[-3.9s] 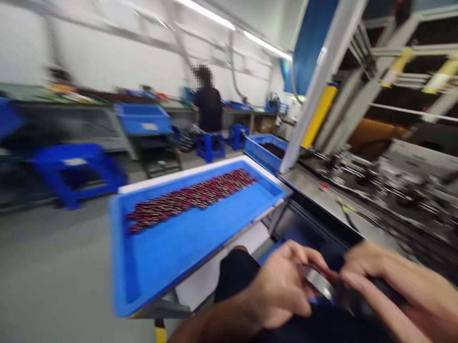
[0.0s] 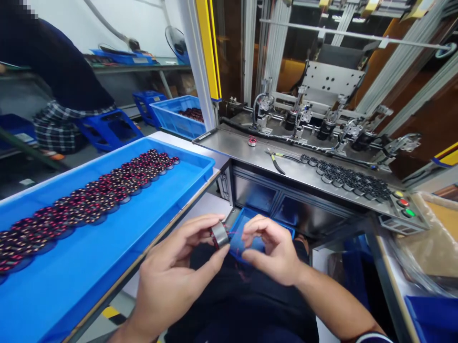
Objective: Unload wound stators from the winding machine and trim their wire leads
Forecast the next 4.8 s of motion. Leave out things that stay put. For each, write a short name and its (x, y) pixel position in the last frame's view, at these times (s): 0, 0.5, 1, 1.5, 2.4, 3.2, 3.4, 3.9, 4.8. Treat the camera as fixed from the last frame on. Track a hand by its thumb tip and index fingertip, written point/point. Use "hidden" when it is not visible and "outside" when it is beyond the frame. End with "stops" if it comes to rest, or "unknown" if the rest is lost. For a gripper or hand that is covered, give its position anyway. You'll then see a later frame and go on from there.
red-wound stator: (219, 235) (227, 241) (224, 245) (199, 235) (199, 234) (217, 232) (216, 234) (218, 239) (220, 241)
green and black wire cutters: (276, 159) (276, 159) (276, 159) (273, 157) (258, 257) (244, 264) (243, 263) (242, 261) (246, 262)
left hand: (226, 249)/(220, 222) (233, 252)/(227, 229) (227, 256)/(222, 231) (202, 247)/(176, 231) (200, 246)/(197, 230) (217, 242)/(220, 226) (216, 244)/(219, 228) (215, 251)/(219, 232) (218, 255)/(219, 229)
right hand: (240, 254)/(246, 232) (248, 231)/(249, 242) (235, 256)/(240, 254) (270, 160)/(275, 152) (257, 275)/(251, 241) (247, 281)/(233, 244) (247, 279)/(232, 245) (245, 276)/(234, 238) (250, 279)/(240, 237)

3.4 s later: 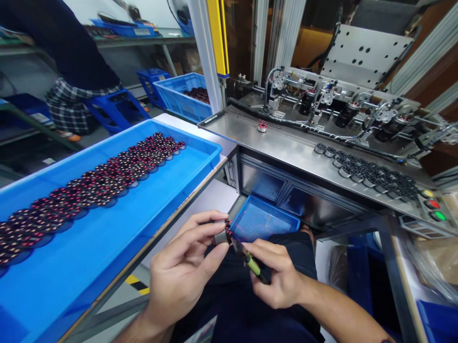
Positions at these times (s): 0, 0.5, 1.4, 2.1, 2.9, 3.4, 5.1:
red-wound stator: (223, 233) (225, 240) (228, 242) (231, 253) (224, 245) (225, 249) (171, 228)
green and black wire cutters: (251, 262) (250, 261) (255, 261) (258, 265) (268, 286) (265, 283) (281, 253)
left hand: (223, 243)/(226, 229) (221, 251)/(227, 235) (225, 255)/(227, 230) (227, 262)/(231, 243) (215, 251)/(228, 239) (216, 257)/(219, 241) (146, 252)/(179, 192)
right hand: (255, 279)/(240, 246) (252, 276)/(242, 238) (259, 280)/(249, 238) (260, 281)/(249, 242) (279, 323)/(253, 268) (279, 329)/(245, 272) (288, 281)/(273, 245)

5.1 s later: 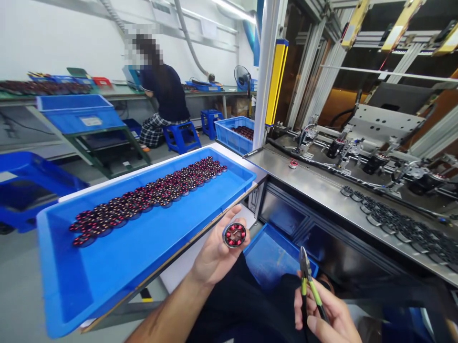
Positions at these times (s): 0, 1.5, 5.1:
red-wound stator: (235, 234) (151, 205) hidden
red-wound stator: (293, 164) (293, 164) (282, 255)
green and black wire cutters: (308, 283) (314, 184) (314, 184)
left hand: (225, 246)/(238, 209) (159, 206)/(157, 200) (283, 266)/(275, 230)

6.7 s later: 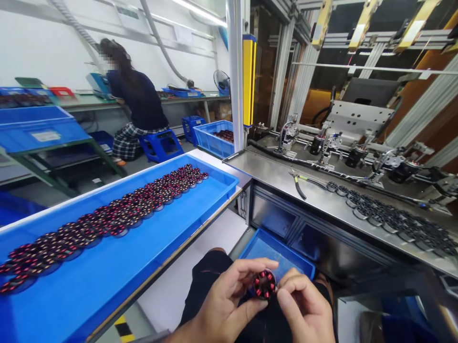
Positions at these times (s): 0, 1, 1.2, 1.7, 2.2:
red-wound stator: (265, 284) (256, 290) (261, 297) (255, 291) (257, 299)
left hand: (263, 302)/(264, 273) (262, 301)/(262, 279) (264, 305)/(267, 283) (261, 305)/(262, 278) (260, 310)/(266, 286)
right hand: (283, 290)/(281, 304) (279, 282)/(276, 290) (276, 288)/(276, 290) (279, 304)/(278, 309) (282, 299)/(280, 312)

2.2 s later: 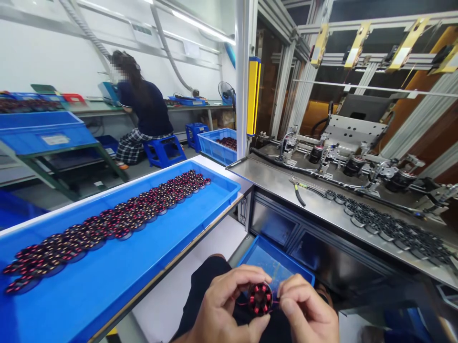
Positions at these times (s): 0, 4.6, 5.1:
red-wound stator: (260, 298) (277, 289) (278, 272)
left hand: (262, 310)/(269, 284) (258, 335)/(260, 274) (268, 282)/(282, 271)
right hand: (283, 300)/(281, 312) (296, 284)/(293, 297) (298, 276)/(298, 294)

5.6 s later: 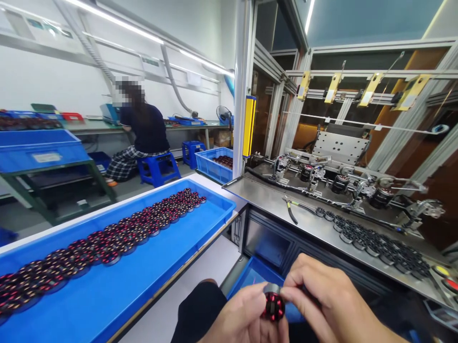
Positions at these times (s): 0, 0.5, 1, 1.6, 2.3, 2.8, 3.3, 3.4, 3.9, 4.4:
red-wound stator: (273, 303) (267, 314) (270, 307) (266, 278) (276, 311) (285, 303) (280, 298) (270, 284) (262, 288) (261, 289)
left hand: (265, 296)/(283, 301) (264, 281)/(285, 318) (259, 273)/(288, 310) (267, 299)/(262, 276) (270, 308)/(285, 288) (269, 342)/(266, 300) (282, 313)/(280, 285) (266, 291)/(275, 279) (250, 290)/(266, 283) (252, 294)/(265, 285)
right hand: (286, 286)/(292, 309) (284, 288)/(291, 313) (286, 281)/(295, 306) (277, 286)/(281, 308) (293, 314)/(264, 312) (300, 323)/(279, 283) (303, 318)/(310, 289) (308, 320)/(313, 292) (282, 293)/(281, 307) (279, 298)/(278, 316)

